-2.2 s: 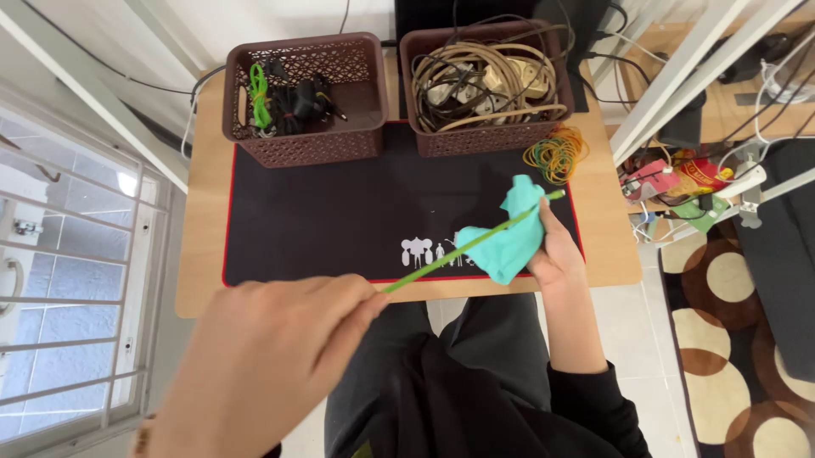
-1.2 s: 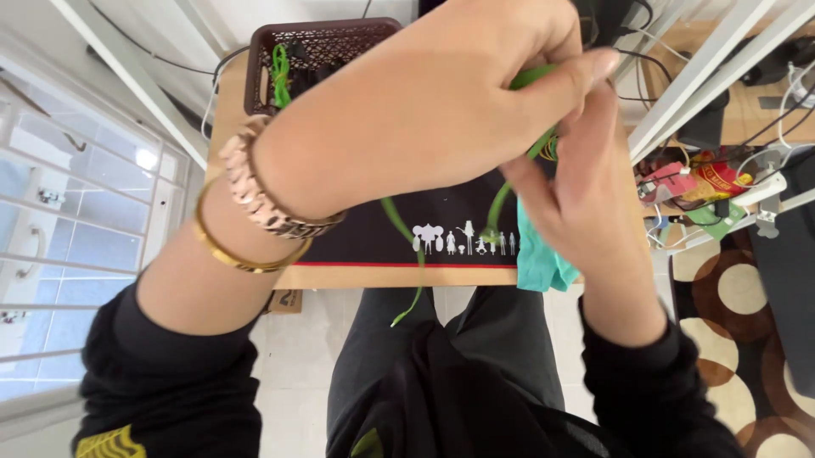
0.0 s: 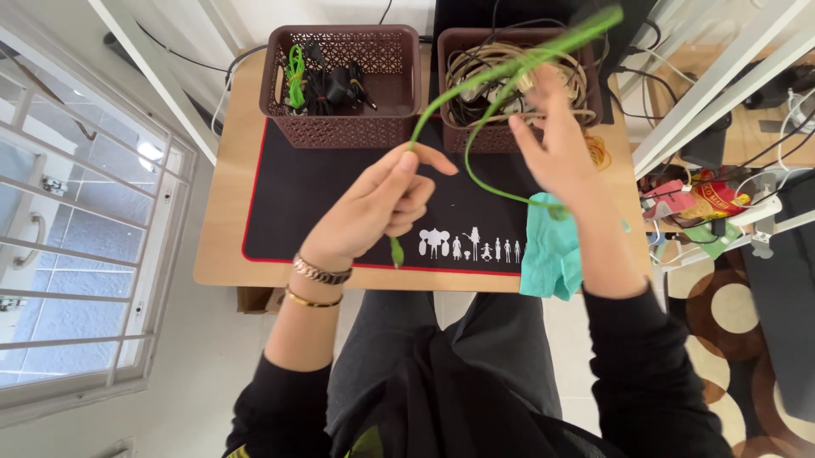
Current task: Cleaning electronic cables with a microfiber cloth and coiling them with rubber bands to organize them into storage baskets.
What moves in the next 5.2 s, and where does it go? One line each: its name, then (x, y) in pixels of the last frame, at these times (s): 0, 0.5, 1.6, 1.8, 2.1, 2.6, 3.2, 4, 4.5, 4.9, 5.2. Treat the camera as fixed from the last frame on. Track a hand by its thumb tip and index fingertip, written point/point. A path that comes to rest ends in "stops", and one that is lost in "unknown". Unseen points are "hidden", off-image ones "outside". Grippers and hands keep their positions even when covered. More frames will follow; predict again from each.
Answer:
flat green USB cable: (509, 74) (493, 145) (450, 230) (455, 229) (454, 245) (501, 243) (474, 257) (464, 261) (423, 205) (415, 221) (408, 224)
left hand: (411, 159)/(446, 177) (431, 163)/(457, 184) (401, 171)/(394, 119) (391, 162)/(378, 116) (398, 165)/(375, 118) (462, 262)/(490, 232) (431, 280)/(486, 273) (416, 295)/(440, 314) (408, 181)/(432, 137) (354, 162)/(351, 116) (369, 177)/(353, 128)
right hand: (516, 119)/(528, 85) (506, 183)/(536, 183) (466, 257)/(460, 248) (485, 262)/(477, 255) (497, 284)/(487, 277) (544, 238)/(535, 232) (521, 239)/(515, 233) (528, 215)/(510, 207) (452, 243)/(454, 229) (458, 257)/(445, 264) (459, 275)/(455, 274)

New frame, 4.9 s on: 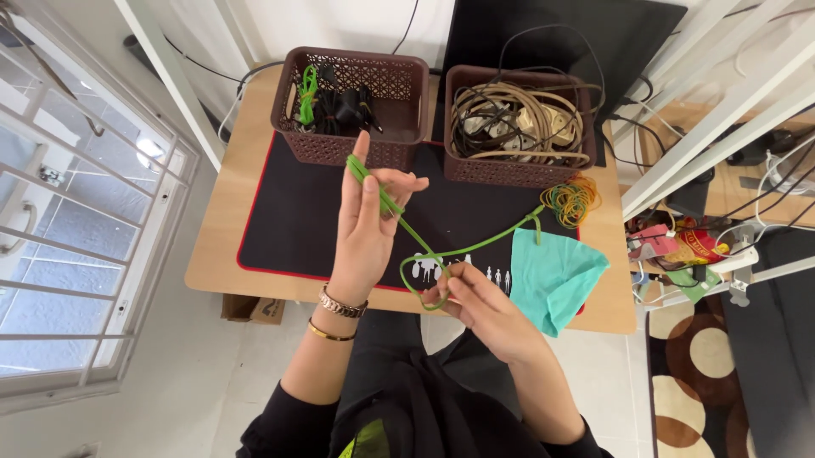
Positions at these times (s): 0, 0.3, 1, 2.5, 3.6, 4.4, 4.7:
flat green USB cable: (418, 239) (410, 241) (475, 281) (480, 258) (451, 240) (413, 255) (419, 255)
left hand: (364, 178)/(365, 135) (377, 194)/(366, 147) (464, 315)/(497, 305) (472, 267)/(489, 281) (459, 264)/(454, 261) (405, 262)/(403, 286) (412, 263)/(409, 286)
right hand: (455, 278)/(443, 284) (455, 296)/(451, 294) (540, 204)/(532, 196) (502, 230)/(494, 240) (470, 252)/(478, 248) (569, 218)/(571, 213) (590, 209)/(592, 205)

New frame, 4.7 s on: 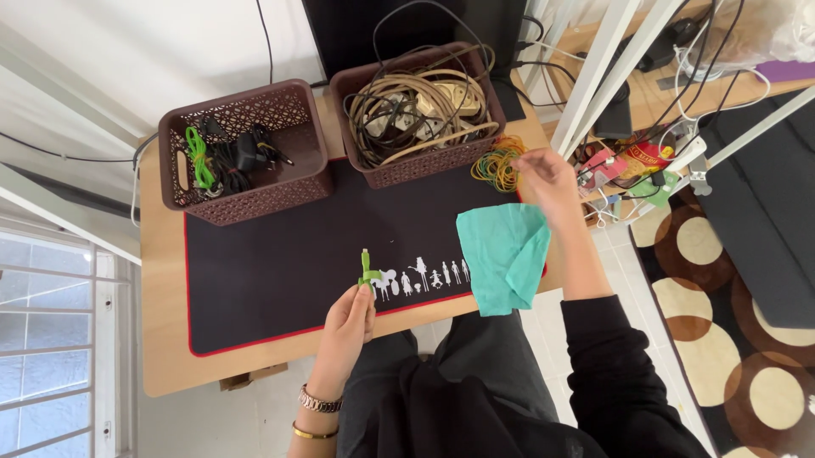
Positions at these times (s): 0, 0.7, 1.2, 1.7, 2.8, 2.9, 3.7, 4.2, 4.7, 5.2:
flat green USB cable: (368, 276) (371, 278) (376, 279) (376, 282) (423, 281) (423, 279) (419, 279) (404, 276) (381, 268) (388, 270)
yellow rubber band: hidden hidden hidden (528, 168) (431, 293) (432, 294) hidden hidden hidden hidden
left hand: (364, 287)/(369, 311) (367, 290)/(372, 313) (373, 291)/(377, 315) (371, 294)/(376, 318) (414, 296)/(425, 317) (416, 298)/(424, 311) (401, 281)/(411, 288) (382, 276)/(400, 282) (352, 261)/(371, 273) (359, 262)/(380, 278)
right hand: (518, 165)/(518, 160) (496, 191)/(503, 186) (515, 173)/(519, 168) (528, 164)/(532, 161) (423, 328)/(411, 253) (425, 327)/(414, 250) (413, 307)/(413, 248) (404, 305)/(403, 237) (401, 300)/(404, 259) (403, 286)/(398, 284)

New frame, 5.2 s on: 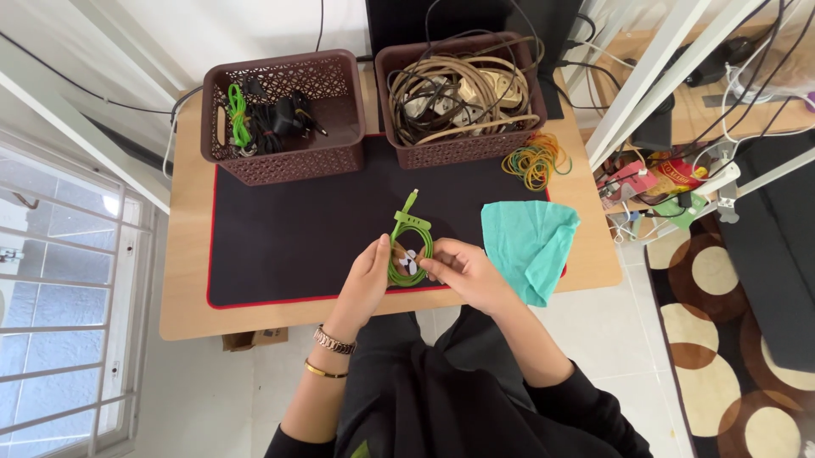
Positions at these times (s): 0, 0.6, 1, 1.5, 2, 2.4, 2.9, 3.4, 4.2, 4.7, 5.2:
flat green USB cable: (410, 247) (410, 246) (401, 233) (404, 228) (431, 239) (460, 258) (445, 272) (419, 238) (216, 93) (247, 73) (265, 90)
yellow rubber band: hidden hidden (427, 253) (450, 240) (447, 250) (468, 252) (441, 271) (416, 242) hidden hidden hidden
left hand: (383, 236)/(401, 254) (432, 276)/(400, 230) (420, 254)/(401, 236) (421, 248)/(413, 241) (436, 259)/(423, 234) (432, 272)/(444, 248) (429, 282)/(427, 255) (416, 261)/(414, 239) (245, 121)/(225, 114) (252, 105)/(234, 72) (259, 118)/(257, 114)
right hand: (423, 265)/(418, 262) (422, 265)/(418, 263) (441, 268)/(453, 270) (502, 240)/(492, 237) (465, 244)/(451, 220) (460, 263)/(471, 216) (457, 262)/(448, 253) (463, 251)/(482, 222) (415, 271)/(426, 238) stops

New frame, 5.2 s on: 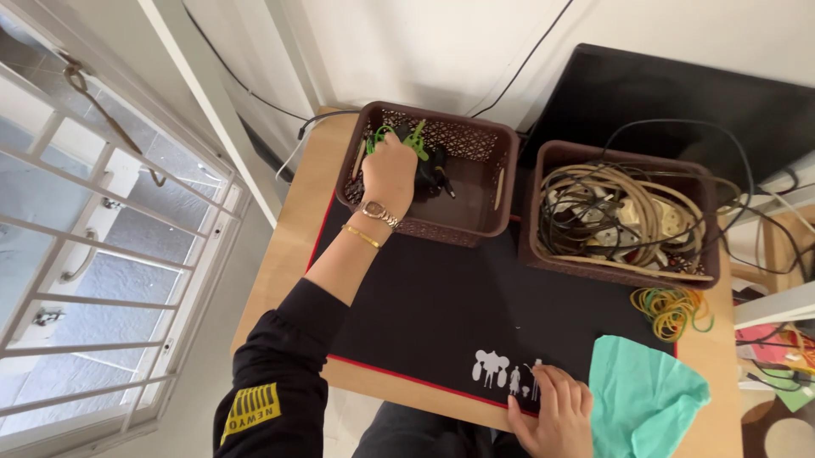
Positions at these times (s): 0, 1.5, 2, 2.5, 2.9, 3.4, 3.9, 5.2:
flat green USB cable: (415, 140) (418, 167) stops
turquoise microfiber cloth: (644, 398) (644, 398) (644, 398) (644, 398) (644, 398) (634, 407) outside outside
left hand: (396, 163)/(395, 158) (411, 317)/(404, 306) (455, 312)/(453, 304) (488, 327)/(488, 322) (484, 333)/(490, 315) (487, 333)/(492, 316) (485, 334)/(488, 316) (516, 375)/(474, 297)
right hand: (514, 396)/(539, 368) outside unknown

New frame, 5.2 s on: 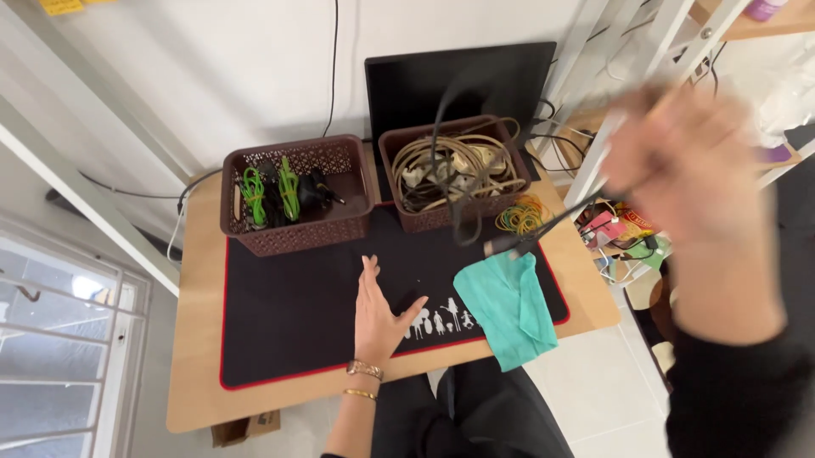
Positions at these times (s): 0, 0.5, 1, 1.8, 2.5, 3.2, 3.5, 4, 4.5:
thin black cable: (535, 232) (425, 281) (406, 276) (382, 244) (373, 244) (351, 228) (344, 220) (341, 227) (340, 227)
thick black cable: (446, 159) (461, 270) (449, 270) (461, 270) (465, 274) (442, 269) (445, 255) (534, 134) (435, 168)
left hand: (423, 299)/(364, 255) (405, 311)/(411, 303) (372, 306)/(381, 286) (326, 265)/(340, 253) (349, 273)/(328, 263) (312, 270)/(322, 263) (315, 275)/(327, 269) (326, 286)/(337, 280) (335, 289)/(346, 284)
right hand: (643, 129)/(632, 136) (483, 281)/(475, 264) (454, 200)/(437, 199) (493, 238)/(482, 223) (496, 255)/(485, 260) (445, 280)/(447, 268) (432, 283)/(435, 278) (544, 76)/(540, 56) (439, 180)/(438, 167)

